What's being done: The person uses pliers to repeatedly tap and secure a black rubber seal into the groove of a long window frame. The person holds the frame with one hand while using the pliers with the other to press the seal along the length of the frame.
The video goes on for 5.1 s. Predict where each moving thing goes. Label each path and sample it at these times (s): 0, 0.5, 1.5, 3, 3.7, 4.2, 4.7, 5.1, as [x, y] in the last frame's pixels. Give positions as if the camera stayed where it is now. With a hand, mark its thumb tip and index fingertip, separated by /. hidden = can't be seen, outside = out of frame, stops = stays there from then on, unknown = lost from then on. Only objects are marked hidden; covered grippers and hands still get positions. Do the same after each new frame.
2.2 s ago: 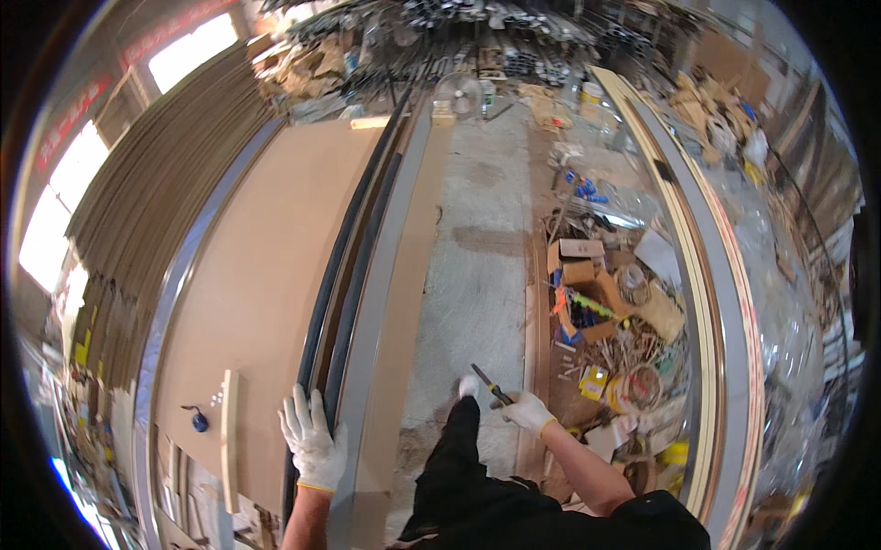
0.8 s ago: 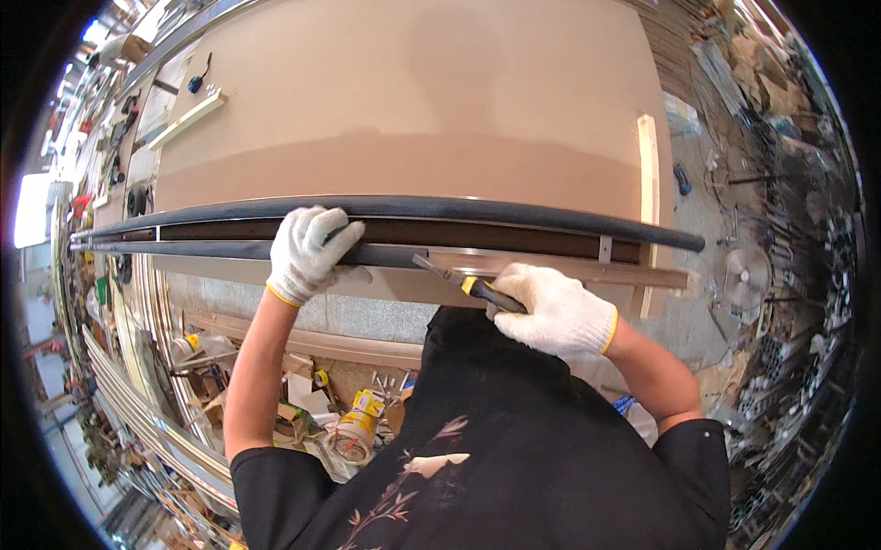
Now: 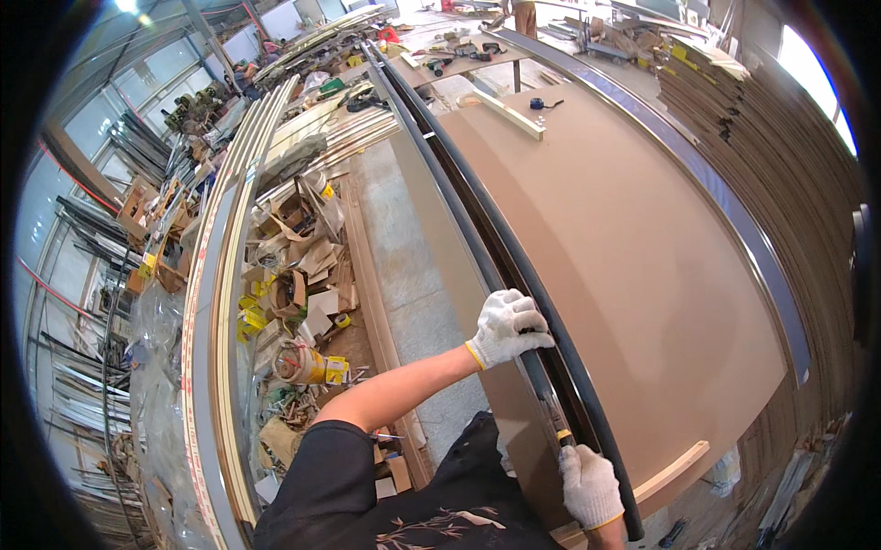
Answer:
yellow and black pliers: [563, 433] [571, 459] [503, 271] [357, 106] [348, 76] [369, 45] [382, 56] [382, 53]
black rubber seal strip: [454, 206] [456, 221] [537, 207] [537, 207] [537, 207] [358, 38] [365, 37] [368, 38]
left hand: [550, 341]/[537, 332] [561, 365]/[548, 357] [507, 358]/[514, 306] [314, 149]/[314, 155] [324, 111]/[323, 115] [360, 53]/[364, 48] [358, 60]/[365, 59] [359, 60]/[364, 60]
right hand: [569, 449]/[572, 467] [577, 476]/[578, 491] [463, 289]/[468, 280] [350, 108]/[356, 114] [341, 76]/[347, 82] [365, 47]/[368, 45] [379, 57]/[380, 57] [381, 55]/[380, 55]

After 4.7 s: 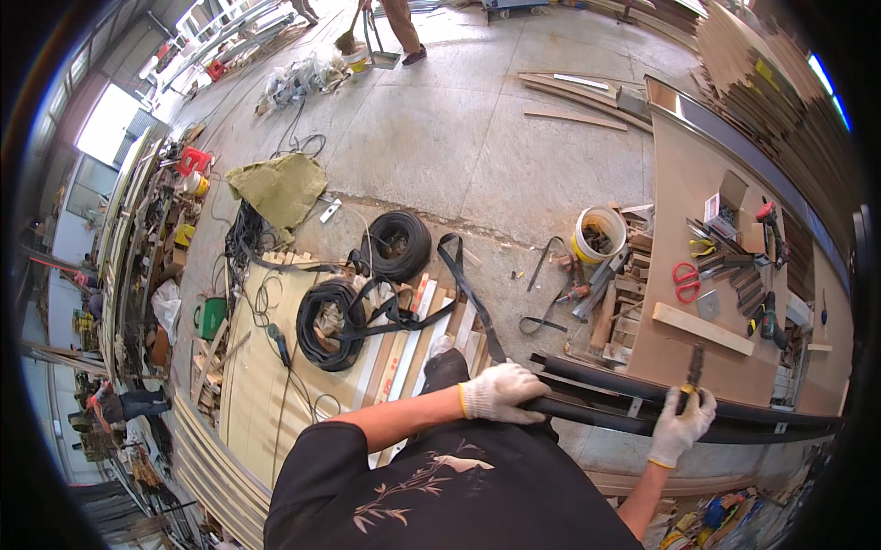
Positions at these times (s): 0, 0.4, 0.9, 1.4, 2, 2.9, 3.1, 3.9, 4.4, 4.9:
yellow and black pliers: [688, 385] [709, 388] [719, 398] [715, 467] [737, 449] hidden hidden [735, 473] [746, 505] [723, 485]
long bronze window frame: [757, 423] [757, 423] [757, 423] [759, 428] [751, 437] [747, 444] [746, 441] [755, 438] [784, 417] [773, 398]
black rubber seal strip: [754, 434] [742, 422] [742, 435] [758, 440] [753, 439] [729, 440] [724, 438] [758, 440] [787, 450] [760, 375]
left hand: [536, 419]/[544, 394] [524, 411]/[528, 393] [527, 414]/[525, 385] [522, 413]/[539, 376] [517, 419]/[529, 391] [511, 415]/[530, 389] [501, 416]/[523, 391] [522, 422]/[548, 384] [634, 408]/[675, 385] [734, 430]/[762, 412]
right hand: [677, 390]/[691, 391] [698, 388]/[710, 397] [703, 400]/[714, 411] [697, 467]/[695, 471] [715, 458]/[713, 460] [744, 440]/[747, 451] [748, 440]/[748, 452] [739, 455]/[736, 458] [732, 511]/[744, 498] [717, 490]/[709, 493]

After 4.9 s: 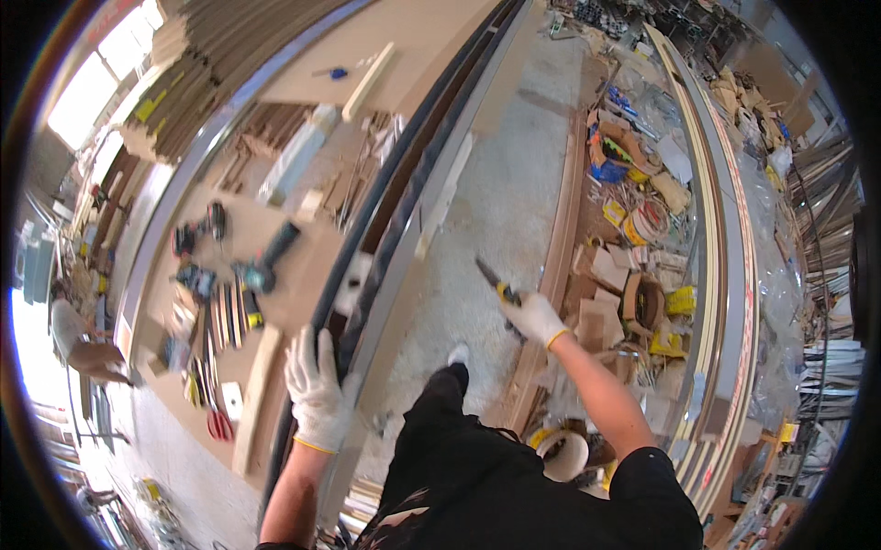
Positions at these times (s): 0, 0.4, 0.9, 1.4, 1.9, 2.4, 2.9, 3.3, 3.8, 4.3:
yellow and black pliers: [501, 287] [575, 307] [599, 177] [578, 111] [586, 49] [531, 5] outside stops
long bronze window frame: [406, 172] [437, 120] stops
black rubber seal strip: [418, 179] [418, 179] [418, 179] [418, 179] [418, 179] [510, 6] outside outside outside outside
left hand: [351, 378]/[321, 332] [413, 204]/[401, 161] [460, 82]/[450, 57] [500, 38]/[491, 22] [507, 12]/[498, 8] [509, 17]/[496, 13] [507, 1]/[507, 1] outside [508, 1]/[515, 2] [505, 3]/[515, 3]
right hand: [501, 306]/[510, 308] [568, 307]/[565, 312] [596, 179]/[597, 189] [576, 112]/[576, 119] [581, 48]/[581, 52] [538, 6]/[535, 9] outside outside stops

